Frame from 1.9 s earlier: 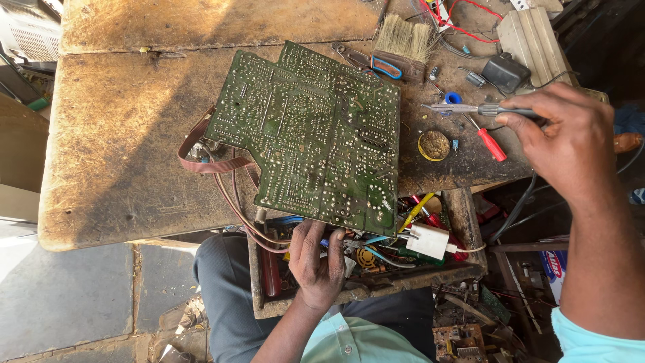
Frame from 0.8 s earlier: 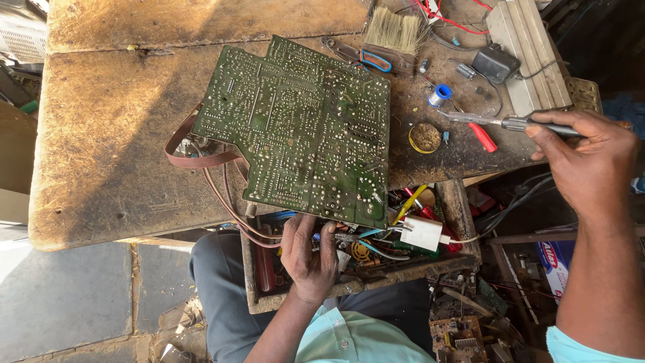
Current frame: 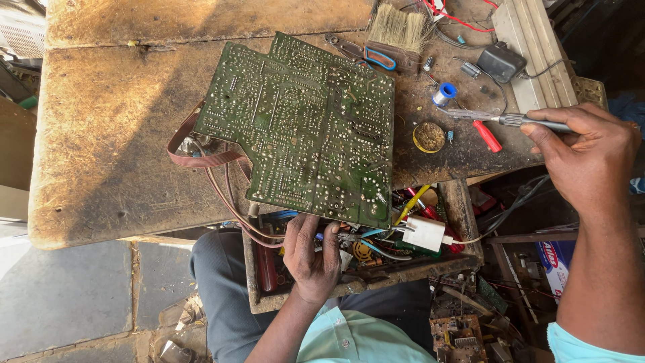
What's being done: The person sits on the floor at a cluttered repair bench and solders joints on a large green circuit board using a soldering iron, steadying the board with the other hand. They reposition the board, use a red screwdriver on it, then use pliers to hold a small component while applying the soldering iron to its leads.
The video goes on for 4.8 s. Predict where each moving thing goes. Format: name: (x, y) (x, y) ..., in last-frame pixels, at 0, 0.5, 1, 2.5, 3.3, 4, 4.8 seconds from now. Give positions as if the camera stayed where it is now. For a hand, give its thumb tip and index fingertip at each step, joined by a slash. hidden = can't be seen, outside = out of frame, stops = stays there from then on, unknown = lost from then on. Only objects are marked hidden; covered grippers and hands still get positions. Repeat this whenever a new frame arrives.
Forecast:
large green circuit board: (303, 126) (303, 126) (304, 126) (290, 141) stops
soldering iron: (509, 119) (506, 117) (507, 119) (490, 177) (468, 173) (477, 166) (459, 167)
left hand: (332, 223)/(317, 208) (332, 223)/(317, 209) (332, 224)/(317, 209) (323, 233)/(300, 220) (323, 238)/(300, 219) (330, 239)/(301, 218) (329, 237)/(299, 215)
right hand: (528, 124)/(534, 109) (525, 127)/(534, 109) (525, 129)/(535, 112) (543, 169)/(527, 177) (499, 171)/(493, 162) (492, 161)/(493, 156) (488, 172)/(475, 147)

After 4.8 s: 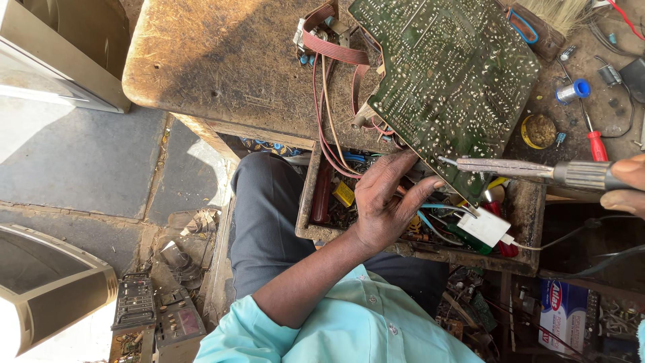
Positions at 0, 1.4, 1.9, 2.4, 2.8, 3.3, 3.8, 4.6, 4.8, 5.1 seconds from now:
large green circuit board: (445, 73) (460, 76) (470, 79) (467, 74) (467, 71) stops
soldering iron: (562, 172) hidden hidden (528, 146) (530, 151) (526, 157) stops
left hand: (439, 186)/(419, 153) (440, 198)/(414, 166) (440, 193)/(419, 166) (440, 184)/(425, 155) (439, 178)/(427, 152) (441, 175)/(431, 149) (436, 172)/(429, 152) (436, 169)/(431, 151) (438, 169)/(433, 150) (439, 170)/(431, 155)

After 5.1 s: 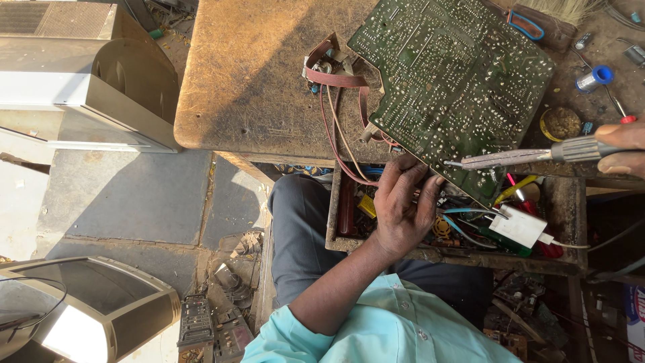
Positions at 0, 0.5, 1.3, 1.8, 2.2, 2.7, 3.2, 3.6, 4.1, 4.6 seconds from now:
large green circuit board: (450, 81) (445, 83) (444, 84) (444, 85) (441, 85) (432, 90) (417, 78) (422, 62) (418, 56) (422, 55)
soldering iron: (554, 152) (559, 149) (557, 148) (557, 151) (563, 149) (603, 128) outside outside outside outside
left hand: (440, 176)/(430, 163) (440, 180)/(429, 166) (443, 180)/(429, 166) (441, 179)/(432, 165) (437, 181)/(428, 162) (437, 183)/(424, 165) (455, 159)/(437, 138) (470, 131)/(453, 111) (468, 121)/(452, 101) (468, 124)/(452, 106)
right hand: (576, 166)/(561, 148) (575, 151)/(564, 139) (575, 156)/(568, 139) (586, 153)/(585, 132) (587, 148)/(587, 129) (614, 120)/(612, 98) unknown

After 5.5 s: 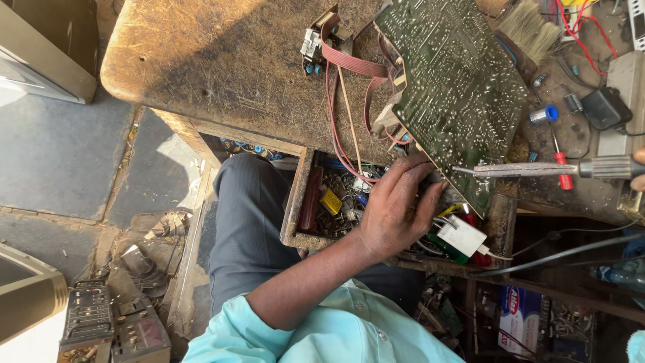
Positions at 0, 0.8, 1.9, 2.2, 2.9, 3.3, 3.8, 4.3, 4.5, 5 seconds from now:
large green circuit board: (456, 89) (463, 86) (473, 87) (475, 85) (480, 86) (477, 87) (479, 86) (482, 89) (483, 89) (492, 97)
soldering iron: (584, 168) (562, 160) (540, 139) (536, 140) (536, 139) (537, 138) (538, 138) (541, 138) (545, 143) (547, 155)
left hand: (441, 186)/(433, 164) (449, 187)/(427, 144) (443, 168)/(433, 141) (439, 162)/(433, 139) (442, 169)/(435, 143) (439, 163)/(435, 143) (436, 164)/(437, 146) (437, 163)/(438, 144) (437, 164)/(433, 135) (442, 169)/(439, 136)
right hand: (608, 167)/(592, 155) (565, 170)/(560, 161) (566, 148)/(561, 120) (567, 147)/(565, 119) (560, 151)/(555, 114) (559, 154)/(552, 126) (563, 148)/(557, 116) (574, 142)/(571, 117) (569, 143)/(567, 121) (587, 168)/(584, 139)

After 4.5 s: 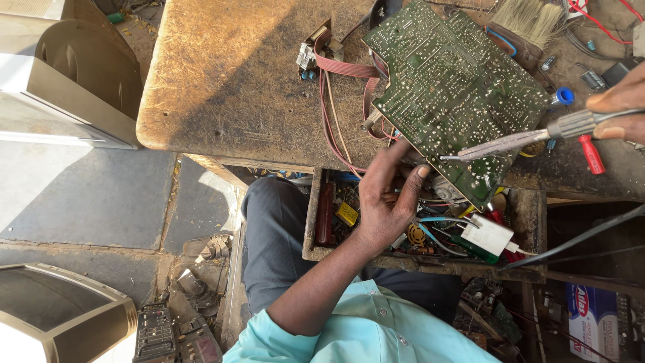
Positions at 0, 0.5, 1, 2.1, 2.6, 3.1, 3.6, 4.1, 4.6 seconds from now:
large green circuit board: (456, 95) (465, 101) (469, 104) (464, 97) (467, 92) (465, 89) (463, 91) (491, 92) (485, 94)
soldering iron: (552, 131) (553, 144) (541, 123) (528, 123) (554, 140) (644, 166) outside outside outside
left hand: (425, 170)/(416, 144) (430, 175)/(420, 144) (432, 174)/(425, 142) (432, 170)/(425, 137) (439, 173)/(427, 149) (436, 172)/(422, 148) (429, 177)/(421, 154) (452, 174)/(444, 147) (453, 174)/(455, 150)
right hand: (578, 128)/(571, 106) (598, 152)/(590, 123) (590, 123)/(580, 99) (560, 121)/(551, 95) (579, 128)/(578, 108) unknown

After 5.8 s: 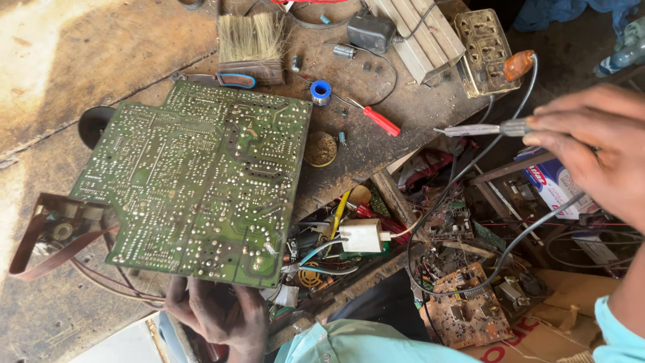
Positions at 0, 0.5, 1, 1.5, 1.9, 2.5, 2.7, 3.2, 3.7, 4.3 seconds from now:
large green circuit board: (200, 182) (194, 191) (118, 253) (111, 256) (110, 254) (110, 254) (107, 256) (106, 259) (110, 257) (112, 255)
soldering iron: (506, 128) (441, 138) (396, 145) (370, 141) (373, 138) (364, 133) (358, 138) (340, 146) (312, 156) (284, 168)
left hand: (231, 269)/(196, 262) (227, 284)/(194, 281) (176, 318)/(136, 321) (172, 317)/(137, 318) (174, 317)/(139, 316) (183, 320)/(141, 315) (179, 321)/(137, 315) (173, 320)/(135, 318) (172, 318)/(140, 316) (172, 317)/(143, 314)

